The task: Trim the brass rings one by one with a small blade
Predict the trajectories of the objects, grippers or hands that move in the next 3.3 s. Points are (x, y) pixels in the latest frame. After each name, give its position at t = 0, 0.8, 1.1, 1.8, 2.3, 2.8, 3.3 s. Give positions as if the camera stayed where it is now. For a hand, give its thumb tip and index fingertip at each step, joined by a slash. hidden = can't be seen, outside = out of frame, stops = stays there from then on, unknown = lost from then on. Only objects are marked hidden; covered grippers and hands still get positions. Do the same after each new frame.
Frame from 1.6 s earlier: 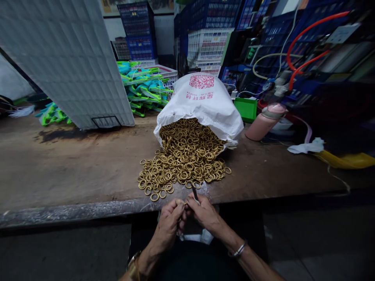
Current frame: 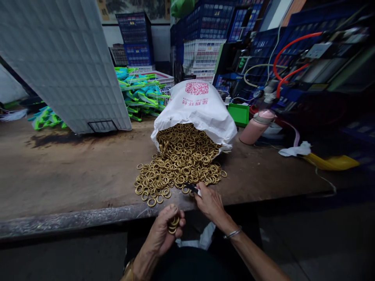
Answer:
dark steel blade: (192, 188) (192, 204) (189, 201) (180, 207) (180, 201) (186, 201) (186, 200)
pale green-white blade handle: (199, 193) hidden hidden (188, 210) (188, 205) hidden hidden
brass ring: hidden (180, 202) (178, 202) (170, 206) (171, 205) (175, 208) (178, 211)
left hand: (178, 207)/(178, 212) (179, 201)/(179, 208) (181, 203)/(180, 213) (179, 201)/(177, 208) (177, 205)/(176, 213) (178, 207)/(175, 217) (180, 212)/(177, 220)
right hand: (198, 193)/(197, 190) (184, 200)/(185, 205) (182, 199)/(185, 206) (190, 214)/(181, 208) (195, 205)/(188, 200) (178, 200)/(178, 209) (180, 203)/(181, 215)

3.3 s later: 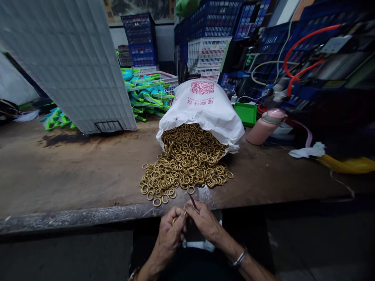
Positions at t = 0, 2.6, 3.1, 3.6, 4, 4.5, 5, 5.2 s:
dark steel blade: (192, 201) hidden hidden (181, 214) (181, 206) (180, 218) (182, 206) (181, 206)
pale green-white blade handle: hidden hidden hidden hidden (187, 219) (189, 220) (190, 211) (189, 210)
brass ring: (184, 212) hidden hidden (172, 228) (173, 224) (171, 213) (181, 223) (174, 217)

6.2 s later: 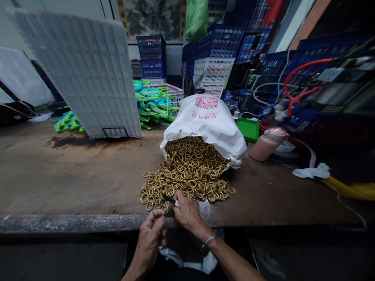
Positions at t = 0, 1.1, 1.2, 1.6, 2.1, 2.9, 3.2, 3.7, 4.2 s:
dark steel blade: (169, 200) (190, 208) (192, 218) (179, 226) (174, 208) (182, 202) (185, 200) (185, 205) (185, 205)
pale green-white blade handle: (177, 204) (193, 220) (192, 222) (188, 228) (182, 212) (186, 212) (188, 212) stops
brass ring: hidden (179, 222) (180, 220) (172, 219) (168, 228) hidden hidden hidden hidden
brass ring: (188, 204) (188, 204) (188, 204) (188, 204) (183, 207) (174, 212) (176, 217) stops
left hand: (165, 215)/(165, 213) (178, 221)/(178, 232) (177, 221)/(178, 230) (176, 219)/(175, 227) (168, 224)/(173, 231) (169, 214)/(168, 209) (177, 216)/(180, 214) (176, 218)/(177, 222) (174, 215)/(175, 226)
right hand: (177, 205)/(174, 200) (181, 213)/(182, 224) (184, 214)/(184, 223) (192, 233)/(183, 224) (184, 216)/(179, 205) (177, 210)/(179, 212) (176, 218)/(180, 215) (178, 209)/(178, 216) (179, 209)/(179, 217)

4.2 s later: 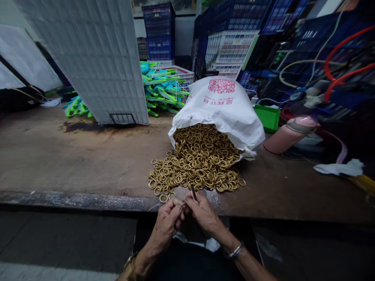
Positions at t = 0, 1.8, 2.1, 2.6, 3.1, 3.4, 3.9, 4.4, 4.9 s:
dark steel blade: (193, 194) (216, 201) (218, 203) (216, 207) (211, 207) (213, 208) (214, 205) (203, 209) (200, 209)
pale green-white blade handle: (197, 203) (208, 231) (208, 233) (202, 229) (200, 228) (200, 230) (190, 223) (190, 218) (189, 218)
left hand: (182, 203)/(182, 212) (199, 223)/(197, 231) (200, 224)/(206, 229) (203, 225)/(209, 236) (203, 233)/(204, 239) (202, 233)/(205, 246) (196, 223)/(198, 228) (194, 214)/(196, 216) (193, 214)/(194, 219)
right hand: (186, 197)/(186, 205) (205, 202)/(189, 207) (208, 202)/(191, 206) (206, 210)/(191, 204) (209, 212)/(213, 223) (214, 206)/(217, 217) (216, 202)/(218, 211) (206, 205)/(209, 214) (204, 204)/(207, 215)

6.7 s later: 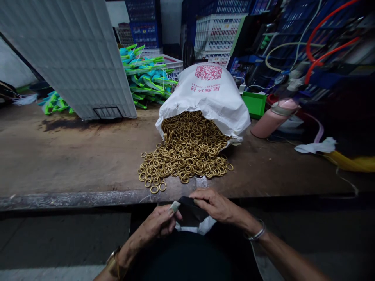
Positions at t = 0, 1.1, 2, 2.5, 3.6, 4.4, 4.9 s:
dark steel blade: (187, 201) (189, 206) (188, 208) (188, 209) (187, 210) (186, 210) (181, 214)
pale green-white blade handle: (175, 208) (174, 213) (174, 216) (173, 217) (173, 216) (173, 217) (167, 223)
left hand: (174, 208)/(182, 219) (174, 215)/(181, 229) (171, 215)/(178, 232) (172, 215)/(178, 233) (171, 215)/(178, 233) (170, 215)/(177, 232) (163, 226)/(174, 233)
right hand: (195, 202)/(189, 207) (197, 205)/(188, 211) (195, 207)/(189, 211) (195, 207)/(190, 212) (194, 208)/(191, 215) (194, 209)/(190, 214) (192, 214)/(186, 220)

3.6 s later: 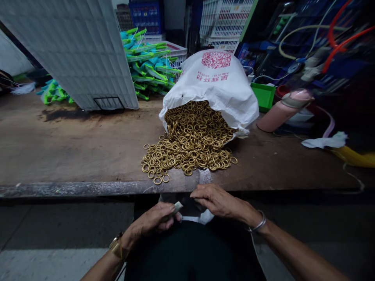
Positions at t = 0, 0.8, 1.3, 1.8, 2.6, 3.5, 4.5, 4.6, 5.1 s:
dark steel blade: (191, 201) (189, 201) (186, 205) (184, 210) (183, 212) (183, 213) (181, 212) (181, 212) (180, 217)
pale green-white blade handle: (177, 207) (177, 207) (171, 212) (169, 212) (169, 213) (170, 214) (171, 217) stops
left hand: (175, 205)/(182, 222) (175, 205)/(181, 221) (168, 216)/(178, 222) (166, 220)/(175, 223) (168, 223)/(175, 227) (169, 222)/(177, 225) (169, 212)/(176, 227) stops
right hand: (198, 199)/(195, 206) (198, 200)/(193, 205) (197, 205)/(190, 210) (198, 210)/(189, 214) (197, 211)/(191, 217) (200, 211)/(191, 217) (189, 208)/(192, 214) (188, 208)/(191, 214) (191, 214)/(190, 222)

